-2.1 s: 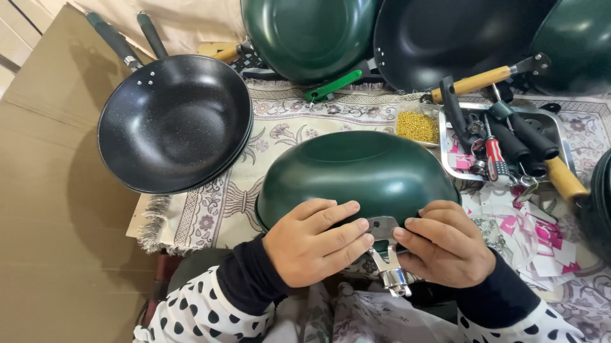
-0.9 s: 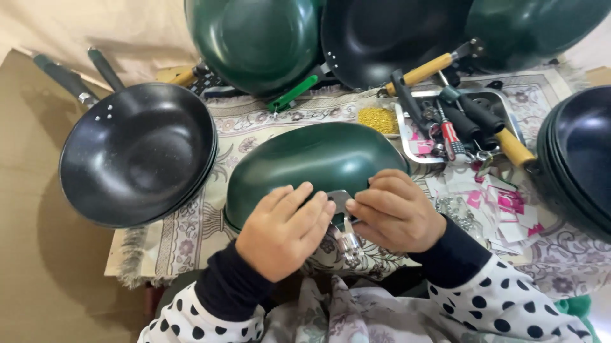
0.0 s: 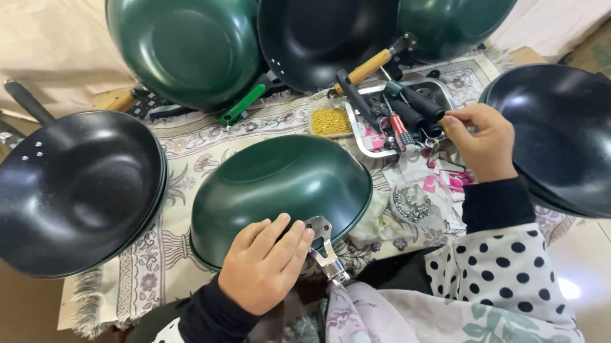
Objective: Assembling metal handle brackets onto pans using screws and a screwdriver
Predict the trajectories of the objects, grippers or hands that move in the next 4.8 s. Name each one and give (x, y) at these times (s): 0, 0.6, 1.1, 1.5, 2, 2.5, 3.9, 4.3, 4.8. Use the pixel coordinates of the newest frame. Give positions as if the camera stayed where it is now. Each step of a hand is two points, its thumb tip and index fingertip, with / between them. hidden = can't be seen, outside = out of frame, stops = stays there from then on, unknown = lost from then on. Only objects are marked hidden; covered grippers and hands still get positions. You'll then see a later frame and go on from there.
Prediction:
dark green wok without handle: (280, 195) (280, 194) (280, 192) (280, 194) (261, 194) (256, 199) (247, 197) stops
silver metal handle bracket: (325, 248) (324, 252) (321, 251) (322, 249) (305, 240) (303, 241) (298, 248) stops
left hand: (303, 243)/(310, 237) (302, 246)/(310, 238) (299, 250)/(301, 243) (301, 248)/(303, 241) (286, 239)/(286, 236) (284, 238)/(284, 236) (277, 243)/(279, 241) (280, 246)/(282, 241) (275, 249)/(279, 241)
right hand: (451, 118)/(449, 118) (419, 146)/(420, 137) (417, 195)/(415, 194) (408, 195)/(398, 188) (408, 194)/(414, 193) (338, 212)/(334, 208) (346, 239)/(336, 232) (343, 239)/(331, 232) (325, 229)/(309, 220)

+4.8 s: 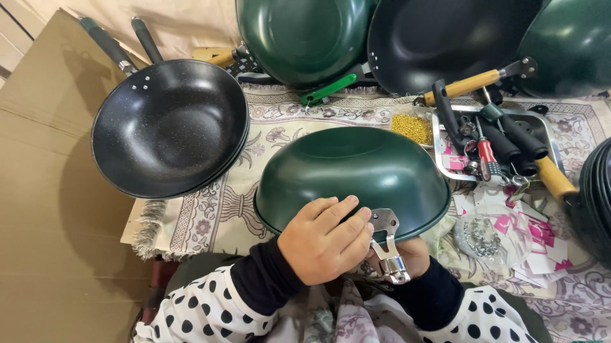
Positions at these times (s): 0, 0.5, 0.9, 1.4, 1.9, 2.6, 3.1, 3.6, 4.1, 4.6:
dark green wok without handle: (352, 181) (352, 181) (348, 181) (342, 177) (340, 178) (363, 170) (365, 174) (357, 170) (336, 177) (320, 171)
silver metal handle bracket: (388, 245) (385, 241) (373, 236) (348, 217) (345, 216) (332, 212) (340, 224) (345, 225) (346, 221) (358, 221)
small silver screw: hidden (374, 213) hidden hidden hidden (333, 181) (340, 192) (343, 194) (343, 194) (355, 194)
left hand: (365, 237)/(367, 231) (364, 233)/(365, 230) (360, 222)/(361, 217) (347, 225)/(340, 198) (343, 228)/(335, 195) (329, 189)/(329, 191) (341, 199)/(335, 199) (336, 201)/(337, 202) (343, 222)/(339, 202) (350, 205)/(341, 207)
right hand: (382, 234)/(369, 221) (388, 244)/(368, 207) (394, 247)/(362, 211) (370, 233)/(356, 231) (365, 242)/(352, 231) (521, 227)/(519, 212) (495, 242)/(495, 249) (489, 240)/(488, 245) (478, 224)/(479, 222) (383, 194)/(384, 192)

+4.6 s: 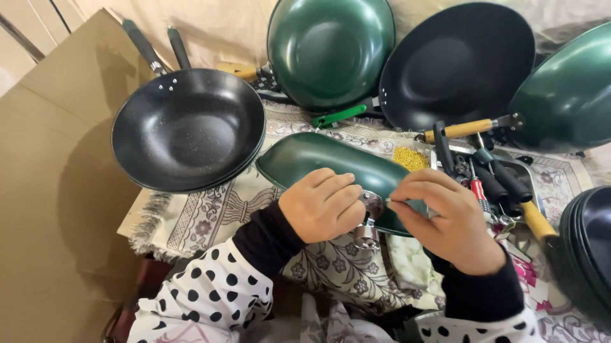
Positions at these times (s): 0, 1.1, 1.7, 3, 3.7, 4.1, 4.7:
dark green wok without handle: (339, 171) (325, 171) stops
silver metal handle bracket: (368, 219) (372, 229) (374, 232) (375, 229) stops
small silver nut: (389, 200) (371, 198) stops
left hand: (363, 204)/(354, 206) (370, 210)/(360, 209) (372, 214)/(361, 212) (370, 218)/(362, 213) (367, 212)/(356, 213) (365, 210)/(356, 210) (364, 206)/(356, 207)
right hand: (392, 199)/(394, 197) (377, 201)/(376, 199) (373, 203)/(375, 206) (377, 202)/(376, 193) (379, 198)/(375, 193) stops

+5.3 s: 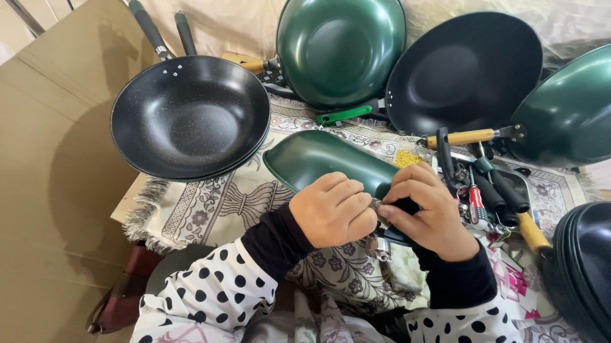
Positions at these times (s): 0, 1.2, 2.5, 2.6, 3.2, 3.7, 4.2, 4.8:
dark green wok without handle: (338, 172) (338, 172) (342, 173) (342, 173) (341, 174) (339, 173) (340, 174) (373, 181)
left hand: (373, 211)/(362, 213) (375, 211)/(362, 213) (377, 215)/(364, 218) (377, 216)/(364, 219) (378, 214)/(365, 216) (376, 211)/(366, 215) (377, 206)/(368, 213) (389, 207)/(395, 203)
right hand: (381, 203)/(384, 198) (378, 206)/(379, 201) (381, 212)/(380, 208) (380, 213)/(380, 208) (383, 208)/(382, 202) (381, 210)/(379, 206) (384, 205)/(383, 200) (481, 242)/(484, 239)

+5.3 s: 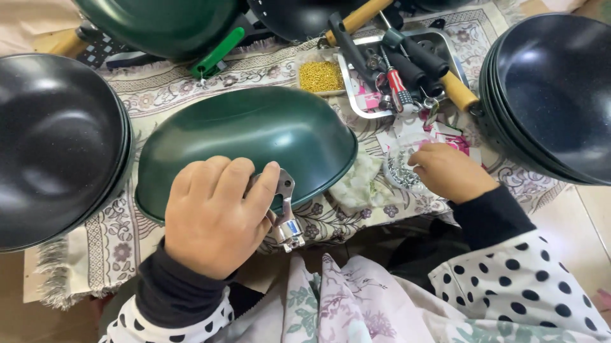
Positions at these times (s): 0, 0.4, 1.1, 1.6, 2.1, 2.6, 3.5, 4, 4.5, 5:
dark green wok without handle: (248, 151) (251, 148) (242, 152) (233, 154) (228, 151) (229, 152) stops
silver metal handle bracket: (284, 210) (289, 211) (286, 208) (286, 205) (276, 196) (278, 200) (284, 209) (286, 211) (283, 212) (280, 213)
small silver screw: hidden hidden hidden (403, 156) (345, 161) hidden hidden hidden hidden hidden
left hand: (256, 192)/(273, 168) (279, 188)/(284, 176) (278, 194)/(274, 173) (271, 187)/(274, 178) (259, 184)/(269, 172) (263, 194)/(268, 173) (273, 196)/(274, 182) (275, 191)/(275, 185) (273, 193)/(273, 186) (272, 197)/(271, 187)
right hand: (418, 168)/(412, 166) (401, 173)/(406, 170) (404, 168)/(409, 173) (409, 162)/(405, 159) (352, 169)/(346, 161) (304, 172)/(303, 161) (330, 183)/(333, 178) (332, 197)/(335, 192) (331, 199)/(332, 193) (325, 198)/(325, 191)

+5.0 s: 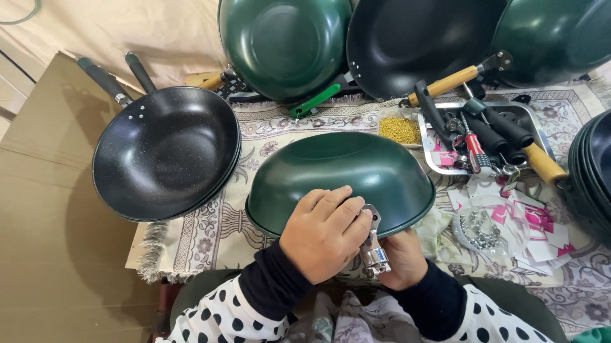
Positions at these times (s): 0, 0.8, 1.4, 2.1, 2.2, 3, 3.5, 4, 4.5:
dark green wok without handle: (341, 183) (337, 186) (327, 168) (309, 157) (308, 156) (319, 160) (330, 172) (345, 180) (354, 182)
silver metal handle bracket: (372, 238) (370, 243) (348, 209) (323, 194) (322, 195) (336, 202) (350, 218) (373, 237) (386, 243)
left hand: (369, 223)/(367, 215) (366, 224)/(365, 217) (333, 203)/(344, 186) (317, 188)/(317, 170) (312, 188)/(317, 171) (317, 192)/(331, 177) (336, 215)/(348, 192) (367, 222)/(370, 212) (380, 223)/(382, 218)
right hand: (389, 244)/(390, 238) (385, 243)/(386, 236) (375, 257)/(375, 248) (344, 238)/(342, 229) (340, 237)/(338, 228) (346, 207)/(346, 194) (365, 217)/(367, 211) (379, 223)/(376, 211) (375, 224)/(372, 214)

